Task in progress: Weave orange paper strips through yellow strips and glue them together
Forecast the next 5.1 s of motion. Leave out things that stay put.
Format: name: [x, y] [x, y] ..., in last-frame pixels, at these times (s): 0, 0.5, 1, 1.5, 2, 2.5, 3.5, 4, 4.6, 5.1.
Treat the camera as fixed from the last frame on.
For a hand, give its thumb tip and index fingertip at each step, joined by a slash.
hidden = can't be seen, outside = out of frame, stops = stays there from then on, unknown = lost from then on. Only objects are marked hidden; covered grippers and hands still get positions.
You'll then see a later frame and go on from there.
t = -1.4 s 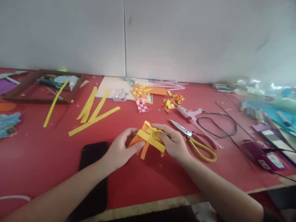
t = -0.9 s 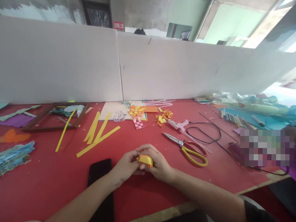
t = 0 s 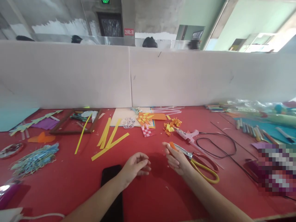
yellow and orange woven paper strips: [173, 147] [177, 122] [177, 122] hidden hidden hidden hidden hidden hidden hidden
pile of orange and yellow paper scraps: [172, 126] [172, 126] [172, 126] [171, 125] [176, 123] [178, 119] stops
pink hot glue gun: [187, 136] [187, 136] [187, 136] [187, 136] [187, 136] [187, 136] [195, 141] [202, 145] [201, 148] [202, 151]
left hand: [150, 159]/[147, 160] [139, 139]/[137, 140] [133, 130]/[130, 132] [132, 140]/[129, 142] [131, 140]/[129, 142] [131, 140]/[128, 141] [161, 148]/[159, 147] [177, 138]/[167, 135] [174, 138]/[165, 135] [170, 134]/[160, 132]
right hand: [167, 144]/[165, 147] [185, 109]/[181, 112] [174, 111]/[175, 110] [166, 127]/[167, 121] [169, 122]/[169, 120] [177, 117]/[176, 114] unknown

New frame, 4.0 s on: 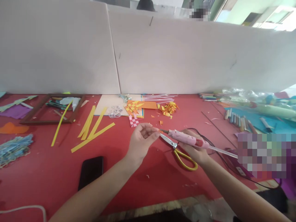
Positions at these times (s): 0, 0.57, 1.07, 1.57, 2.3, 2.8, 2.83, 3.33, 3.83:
pink hot glue gun: [186, 138] [185, 141] [185, 145] [183, 146] [185, 133] [186, 127] stops
small orange paper scrap: [160, 131] [157, 133] [153, 133] [152, 134] [148, 134] [143, 134] [141, 134] [131, 136] hidden
left hand: [160, 133]/[151, 128] [156, 134]/[147, 130] [151, 130]/[142, 126] [151, 134]/[141, 130] [145, 135]/[134, 134] [141, 138]/[133, 136] [140, 137]/[133, 136] [122, 130]/[119, 129] [111, 125]/[114, 125]
right hand: [178, 141]/[171, 136] [175, 142]/[173, 140] [178, 145]/[176, 143] [177, 145]/[176, 143] unknown

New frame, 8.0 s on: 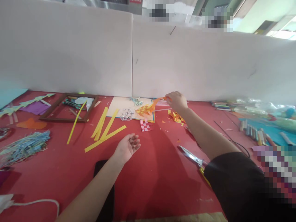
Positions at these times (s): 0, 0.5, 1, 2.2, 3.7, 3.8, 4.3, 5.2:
long orange paper sheet: [157, 101] [155, 125] [153, 159] [153, 170] [150, 170] stops
right hand: [163, 101]/[163, 99] [169, 125]/[166, 125] [166, 158]/[164, 152] [164, 173]/[154, 172] [151, 181]/[148, 159] [151, 182]/[147, 159] [148, 187]/[144, 161] [147, 187]/[144, 160]

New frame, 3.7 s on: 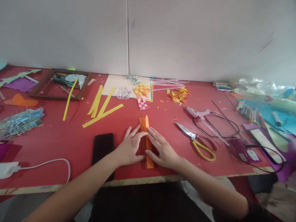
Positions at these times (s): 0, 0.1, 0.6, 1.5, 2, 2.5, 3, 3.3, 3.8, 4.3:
left hand: [145, 155]/[147, 135] [144, 154]/[146, 136] [136, 139]/[141, 131] [150, 163]/[147, 128] [150, 161]/[146, 129] [150, 160]/[144, 130] [147, 158]/[143, 130] [148, 159]/[144, 130] [150, 161]/[144, 130] [148, 152]/[145, 130]
right hand: [148, 151]/[145, 133] [148, 152]/[144, 133] [145, 156]/[142, 136] [144, 156]/[141, 134] [144, 156]/[141, 135] [144, 155]/[142, 135] [144, 155]/[141, 135] [147, 155]/[143, 137] [151, 129]/[145, 124] [149, 138]/[149, 122]

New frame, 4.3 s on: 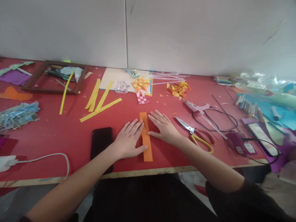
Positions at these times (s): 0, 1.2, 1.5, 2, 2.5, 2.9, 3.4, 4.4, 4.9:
long orange paper sheet: [146, 137] [146, 137] [146, 137] [146, 137] [146, 139] [145, 144] [144, 144] [140, 144] [155, 146]
right hand: [148, 132]/[147, 116] [150, 119]/[146, 114] [147, 119]/[146, 110] [153, 149]/[148, 129] [150, 118]/[147, 114] [147, 122]/[145, 119] [148, 123]/[146, 120] [151, 122]/[152, 123] [149, 122]/[148, 122]

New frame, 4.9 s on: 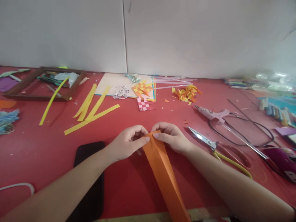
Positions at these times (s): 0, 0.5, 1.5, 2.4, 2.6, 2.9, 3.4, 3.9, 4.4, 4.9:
long orange paper sheet: [164, 174] [162, 176] [158, 176] [158, 176] [158, 176] [158, 176] [159, 173] [156, 170] [158, 169] [154, 169]
left hand: [152, 137]/[147, 140] [150, 141]/[147, 145] [149, 134]/[146, 141] [149, 134]/[146, 141] [148, 134]/[146, 141] [149, 133]/[146, 141] [152, 133]/[149, 137] [147, 128]/[144, 133] [145, 124]/[140, 131] [150, 132]/[149, 130]
right hand: [153, 134]/[153, 134] [151, 139]/[153, 142] [154, 137]/[158, 141] [155, 137]/[160, 142] [156, 137]/[160, 143] [155, 137]/[160, 143] [156, 132]/[160, 136] [156, 128]/[159, 133] [156, 126]/[161, 132] [154, 130]/[152, 129]

